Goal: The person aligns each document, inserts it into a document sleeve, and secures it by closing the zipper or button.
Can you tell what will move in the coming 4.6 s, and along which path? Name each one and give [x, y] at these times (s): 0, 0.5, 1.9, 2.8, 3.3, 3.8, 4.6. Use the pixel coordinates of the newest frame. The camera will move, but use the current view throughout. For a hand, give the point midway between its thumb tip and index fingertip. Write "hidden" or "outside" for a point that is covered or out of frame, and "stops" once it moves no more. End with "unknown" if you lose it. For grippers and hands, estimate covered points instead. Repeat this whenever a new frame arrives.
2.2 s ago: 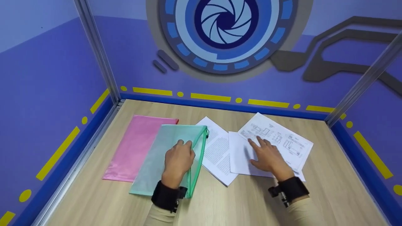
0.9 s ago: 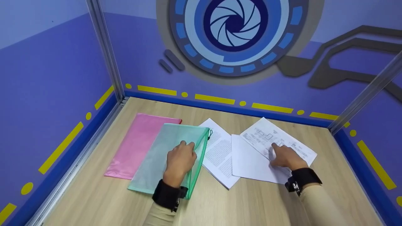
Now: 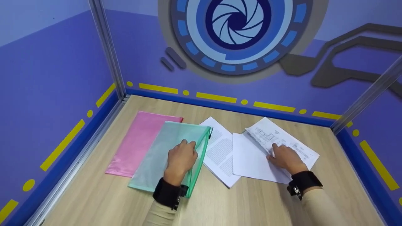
white document with technical drawings: [281, 143] [281, 142] [273, 137] [266, 142] [252, 146] [238, 151] [230, 160]
right hand: [272, 154] [273, 152] [291, 137] [280, 150] [269, 152] [255, 155] [244, 161]

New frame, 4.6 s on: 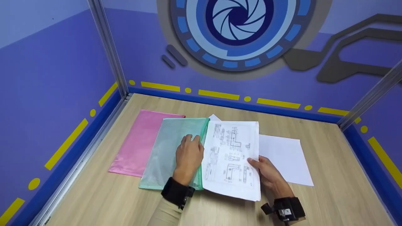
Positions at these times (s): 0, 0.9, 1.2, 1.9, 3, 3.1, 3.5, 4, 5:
green translucent zipper sleeve: [177, 153] [179, 154] [184, 156] [192, 160] [203, 162] [204, 163] [208, 165] [215, 167] [224, 177]
white document with technical drawings: [232, 158] [229, 160] [227, 160] [223, 161] [216, 163] [216, 163] [212, 165] [215, 166] [225, 177]
left hand: [203, 143] [207, 147] [212, 149] [220, 152] [231, 157] [233, 158] [237, 160] [243, 164] [248, 166]
right hand: [247, 159] [246, 160] [244, 160] [240, 160] [235, 160] [235, 161] [232, 163] [230, 165] [260, 144]

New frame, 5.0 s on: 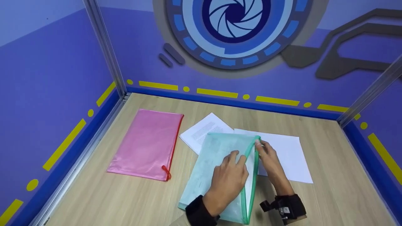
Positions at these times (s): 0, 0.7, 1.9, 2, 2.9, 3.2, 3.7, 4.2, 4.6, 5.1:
green translucent zipper sleeve: [222, 175] [246, 165] [263, 187] [264, 191] [270, 180] [271, 188] [272, 190] [269, 189] [271, 189] [268, 186]
white document with technical drawings: [224, 175] [247, 164] hidden hidden hidden hidden hidden hidden hidden hidden
left hand: [246, 164] [240, 156] [237, 152] [235, 152] [228, 153] [226, 159] [223, 165] [224, 165] [225, 165] [222, 163]
right hand: [259, 142] [276, 136] [243, 153] [242, 154] [240, 156] [236, 163] [236, 167] [239, 163] stops

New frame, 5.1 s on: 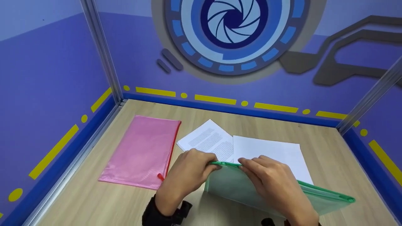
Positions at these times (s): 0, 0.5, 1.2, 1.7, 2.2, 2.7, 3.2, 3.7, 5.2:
green translucent zipper sleeve: [271, 193] [273, 193] [269, 192] [267, 190] [267, 190] [266, 190] [266, 189] [262, 189] [254, 187]
left hand: [221, 169] [220, 169] [219, 168] [217, 166] [216, 167] [216, 167] [216, 167] [217, 164] [229, 162]
right hand: [242, 167] [242, 168] [245, 167] [250, 165] [250, 165] [252, 165] [252, 165] [253, 164] [248, 165]

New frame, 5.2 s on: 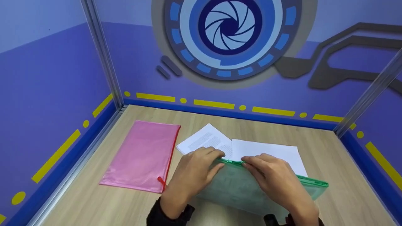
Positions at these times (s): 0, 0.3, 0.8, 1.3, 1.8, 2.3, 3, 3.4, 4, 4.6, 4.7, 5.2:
green translucent zipper sleeve: [251, 187] [250, 188] [244, 187] [243, 187] [241, 186] [237, 182] [234, 181] [234, 182] [232, 181] [229, 179] [229, 179] [225, 178]
left hand: [226, 163] [222, 164] [216, 163] [215, 163] [214, 162] [211, 161] [209, 160] [209, 160] [208, 159] [206, 158] stops
right hand: [244, 165] [248, 166] [250, 165] [252, 165] [254, 165] [255, 164] [256, 163] [257, 163] stops

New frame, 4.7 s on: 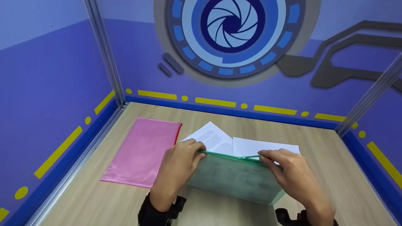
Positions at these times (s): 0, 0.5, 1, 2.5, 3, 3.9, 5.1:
green translucent zipper sleeve: [230, 177] [226, 176] [223, 174] [215, 173] [212, 173] [207, 166] [206, 168]
left hand: [207, 156] [205, 155] [201, 153] [216, 157] [214, 156] [208, 154] [206, 154]
right hand: [261, 160] [261, 160] [262, 159] [259, 160] [263, 159] [267, 159] [269, 158]

